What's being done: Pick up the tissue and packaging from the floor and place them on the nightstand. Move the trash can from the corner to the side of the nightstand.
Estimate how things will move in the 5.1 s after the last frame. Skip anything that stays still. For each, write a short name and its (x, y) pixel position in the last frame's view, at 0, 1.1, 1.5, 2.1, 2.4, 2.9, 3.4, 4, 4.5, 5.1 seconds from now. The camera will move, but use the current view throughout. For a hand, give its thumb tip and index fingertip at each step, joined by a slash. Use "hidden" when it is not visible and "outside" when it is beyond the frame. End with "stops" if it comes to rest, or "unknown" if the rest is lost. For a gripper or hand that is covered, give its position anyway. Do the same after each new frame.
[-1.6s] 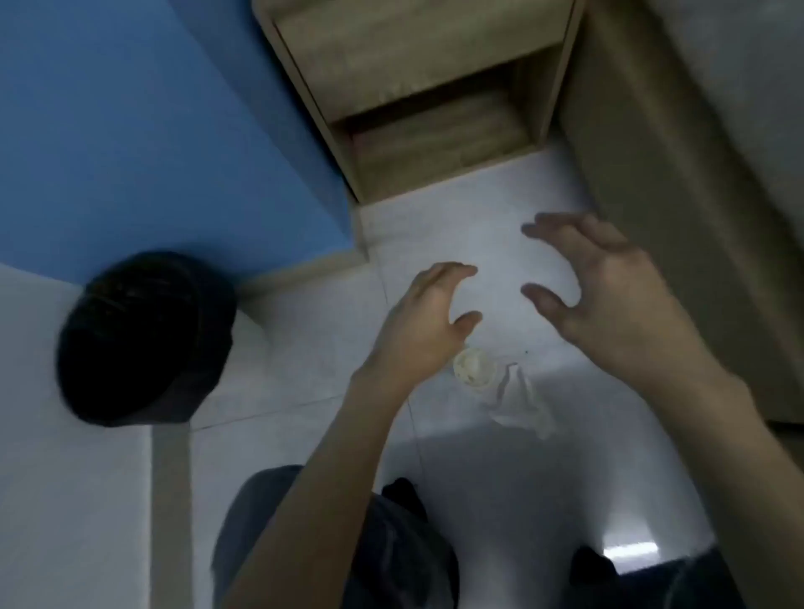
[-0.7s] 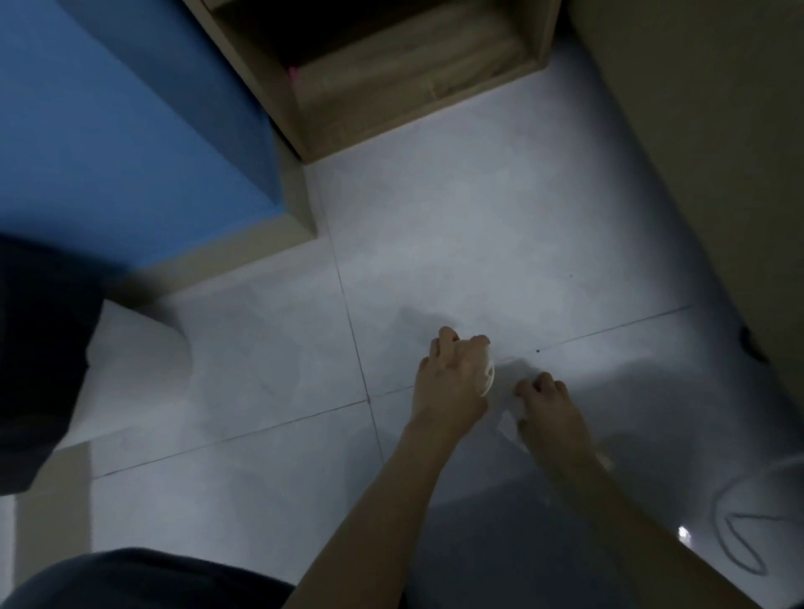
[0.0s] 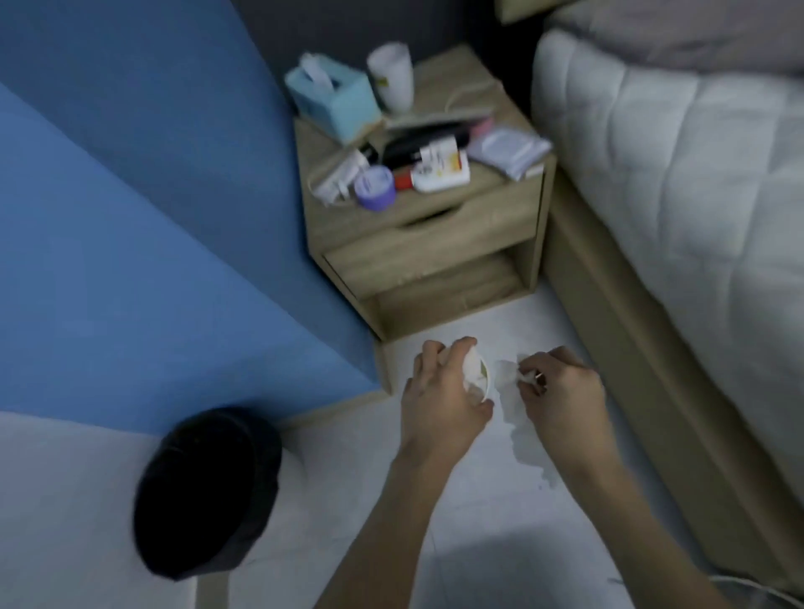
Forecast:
white paper cup: (475, 375) outside (350, 29) (362, 69) (372, 87) (379, 104) (376, 120) stops
crumpled white tissue: (519, 414) outside (431, 21) (419, 66) (411, 97) (418, 102) stops
scissors packaging card: (437, 119) (437, 119) (437, 119) (437, 119) (443, 129) (456, 121) (448, 129) stops
left hand: (493, 399)/(479, 336) (358, 37)/(320, 25) (389, 69)/(347, 61) (388, 82)/(354, 77) (395, 93)/(363, 85) (400, 87)/(364, 94) (322, 34)/(296, 39) outside (112, 487)/(52, 497) (271, 492)/(232, 496)
right hand: (536, 384)/(524, 373) outside unknown

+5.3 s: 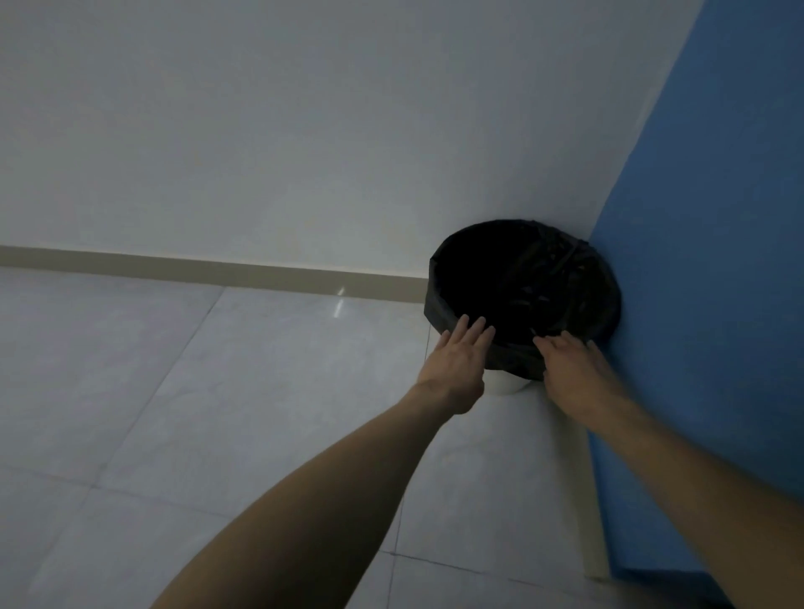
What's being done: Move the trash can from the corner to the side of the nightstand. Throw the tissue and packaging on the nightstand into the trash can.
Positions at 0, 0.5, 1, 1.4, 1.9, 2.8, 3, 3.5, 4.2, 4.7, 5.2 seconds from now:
trash can with black liner: (523, 301) (526, 339) (541, 512) outside outside outside stops
left hand: (474, 363)/(491, 319) (476, 410)/(487, 370) outside/(487, 608) outside outside unknown
right hand: (551, 365)/(537, 335) (541, 416)/(530, 423) outside outside outside unknown

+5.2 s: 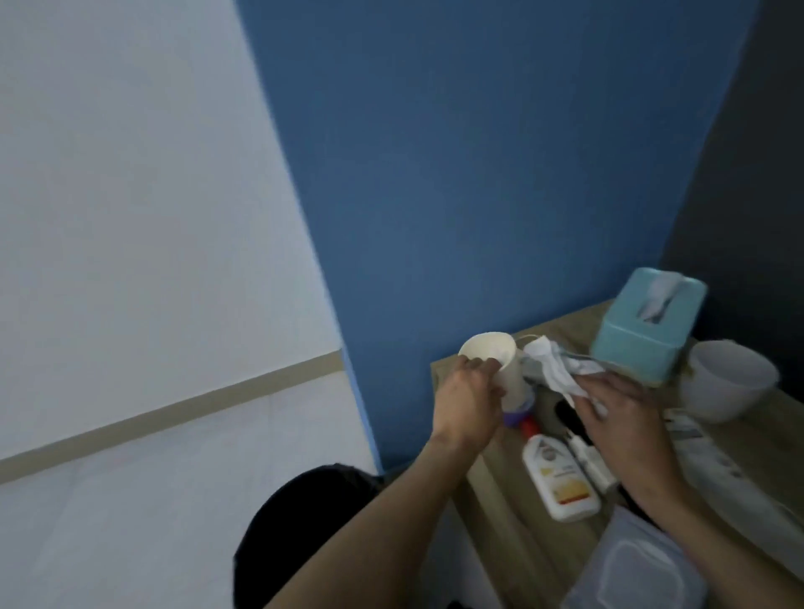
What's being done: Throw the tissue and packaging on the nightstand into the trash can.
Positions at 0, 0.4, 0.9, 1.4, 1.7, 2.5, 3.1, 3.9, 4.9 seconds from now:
white paper cup: (495, 367) (298, 507) (306, 593) hidden hidden hidden hidden hidden hidden
crumpled white tissue: (560, 368) (352, 490) (341, 574) (335, 557) (335, 557) (335, 557) (335, 557) hidden hidden
scissors packaging card: (731, 483) (731, 483) (731, 483) (731, 483) (731, 483) (703, 473) (463, 432) (323, 564) (339, 571)
left hand: (485, 389)/(487, 365) (274, 536)/(278, 525) (281, 584)/(282, 556) (413, 457)/(416, 433) (511, 447)/(510, 435) (524, 462)/(501, 422) (443, 494)/(447, 448) outside/(259, 592) (448, 479)/(446, 451)
right hand: (571, 397)/(563, 384) (346, 528)/(343, 523) (322, 582)/(320, 533) (444, 473)/(446, 445) (652, 488)/(652, 448) (690, 509)/(738, 475) (447, 497)/(479, 438) (277, 599)/(323, 574) (498, 501)/(521, 464)

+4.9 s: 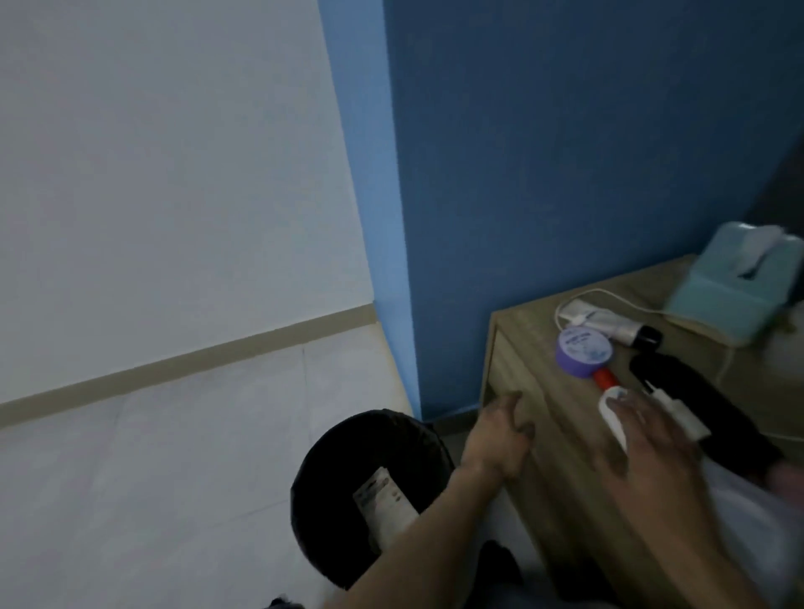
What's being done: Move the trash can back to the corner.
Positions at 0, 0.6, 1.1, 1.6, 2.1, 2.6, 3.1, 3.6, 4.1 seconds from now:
trash can with black liner: (372, 496) (372, 496) (372, 496) (372, 496) (372, 496) (356, 469) (335, 395) (334, 335) (330, 320)
white glue bottle with red cap: (618, 408) (642, 423) (670, 405) stops
pack of wet wipes: (750, 527) (748, 530) (779, 503) stops
left hand: (533, 423)/(524, 397) (691, 462)/(655, 403) (721, 442)/(673, 383) (458, 450)/(450, 407) (376, 570)/(366, 509) (363, 539)/(350, 498) (339, 436)/(330, 411) (324, 362)/(328, 366) (328, 346)/(328, 341)
right hand: (601, 445)/(616, 411) (677, 465)/(686, 448) (703, 443)/(715, 421) (470, 446)/(477, 445) (388, 606)/(374, 516) (375, 546)/(375, 476) (348, 434)/(352, 396) (346, 359)/(350, 360) (342, 345)/(341, 336)

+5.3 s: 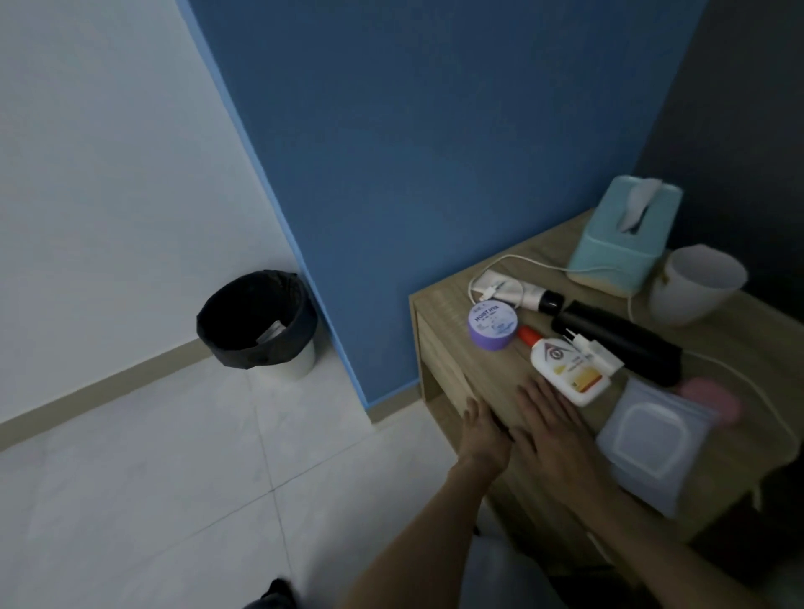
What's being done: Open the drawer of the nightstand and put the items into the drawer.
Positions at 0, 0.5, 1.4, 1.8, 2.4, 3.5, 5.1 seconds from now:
wooden nightstand drawer: (484, 439) (490, 435) (480, 464) (460, 476) (440, 487) (418, 428) (418, 428)
long black case: (618, 342) (618, 342) (618, 342) (618, 342) (618, 342) (612, 327) (411, 381)
left hand: (514, 426)/(483, 396) (510, 416)/(489, 384) (466, 447)/(432, 396) (424, 468)/(393, 417) (391, 487)/(360, 436) (522, 335)/(499, 299) unknown
right hand: (519, 410)/(523, 402) (519, 423)/(525, 391) (515, 420)/(522, 380) (517, 423)/(524, 383) (518, 425)/(526, 386) (599, 341)/(627, 329) (412, 402)/(437, 377)

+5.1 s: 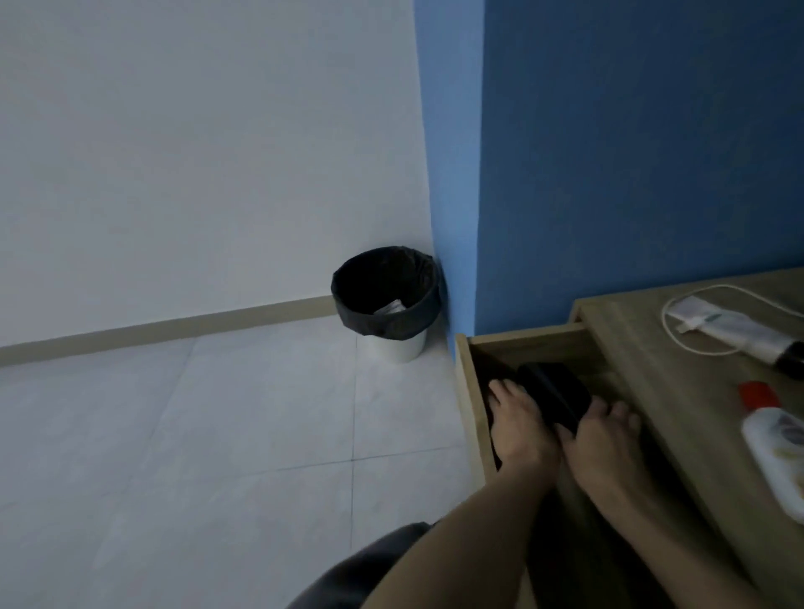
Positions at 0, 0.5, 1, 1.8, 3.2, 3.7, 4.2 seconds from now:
white glue bottle with red cap: (776, 450) (776, 450) (776, 450) (769, 441) hidden (515, 444) (515, 444)
white charger plug: outside outside outside outside (563, 446) (578, 461) (603, 484)

